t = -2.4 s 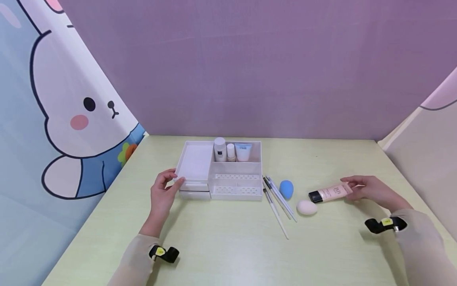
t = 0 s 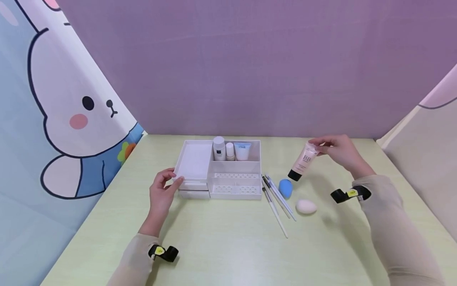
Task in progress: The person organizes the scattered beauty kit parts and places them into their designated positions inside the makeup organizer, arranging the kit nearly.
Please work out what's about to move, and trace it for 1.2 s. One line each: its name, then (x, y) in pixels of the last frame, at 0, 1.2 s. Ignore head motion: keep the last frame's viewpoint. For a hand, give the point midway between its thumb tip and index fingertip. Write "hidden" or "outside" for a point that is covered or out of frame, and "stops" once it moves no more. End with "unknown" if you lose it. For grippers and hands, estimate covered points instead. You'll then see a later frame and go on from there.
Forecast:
pink BB cream tube with black cap: (303, 161) (273, 145)
right hand: (313, 145) (279, 128)

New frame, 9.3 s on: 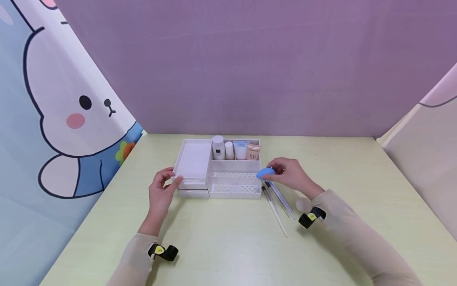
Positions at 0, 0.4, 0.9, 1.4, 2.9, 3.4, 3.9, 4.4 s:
blue makeup sponge: (266, 173) (253, 175) (237, 179) (225, 183) (221, 188) stops
right hand: (263, 174) (251, 177) (235, 182) (222, 184) (230, 184) (251, 182) (271, 185) (287, 190)

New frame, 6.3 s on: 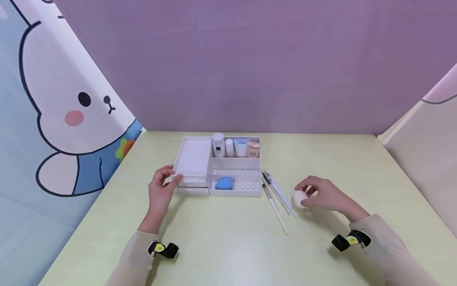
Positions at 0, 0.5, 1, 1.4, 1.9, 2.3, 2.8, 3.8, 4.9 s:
pale pink makeup sponge: (301, 199) (288, 194) (274, 187) (263, 183) (252, 182) (248, 183) stops
right hand: (298, 197) (288, 193) (274, 187) (263, 183) (252, 181) (248, 182) (246, 184) (259, 171) (276, 185)

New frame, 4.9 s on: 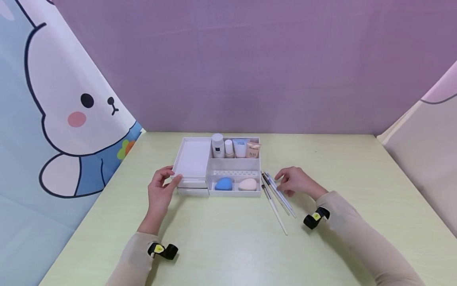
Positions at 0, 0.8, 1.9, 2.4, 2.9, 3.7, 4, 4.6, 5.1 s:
white makeup brush with pale tip: (281, 195) (284, 192) (286, 192) (283, 190) (277, 182) (250, 172) (238, 171) (214, 166) (199, 160)
right hand: (275, 185) (279, 188) (280, 188) (277, 185) (273, 177) (246, 166) (234, 164) (211, 160) (198, 154)

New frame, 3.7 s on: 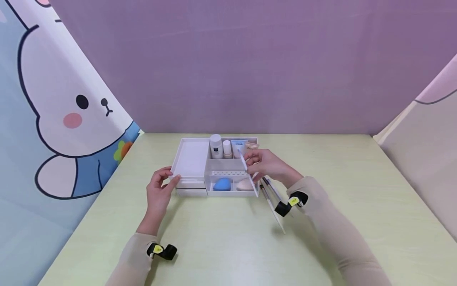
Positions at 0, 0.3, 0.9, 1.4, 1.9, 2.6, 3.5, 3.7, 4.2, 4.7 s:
white makeup brush with pale tip: (248, 172) (236, 171) (212, 166) (197, 161) (192, 152) (189, 152) (182, 160) stops
right hand: (244, 167) (232, 164) (209, 160) (196, 154) (193, 147) (188, 147) (187, 150) (187, 149) (192, 149) (213, 149)

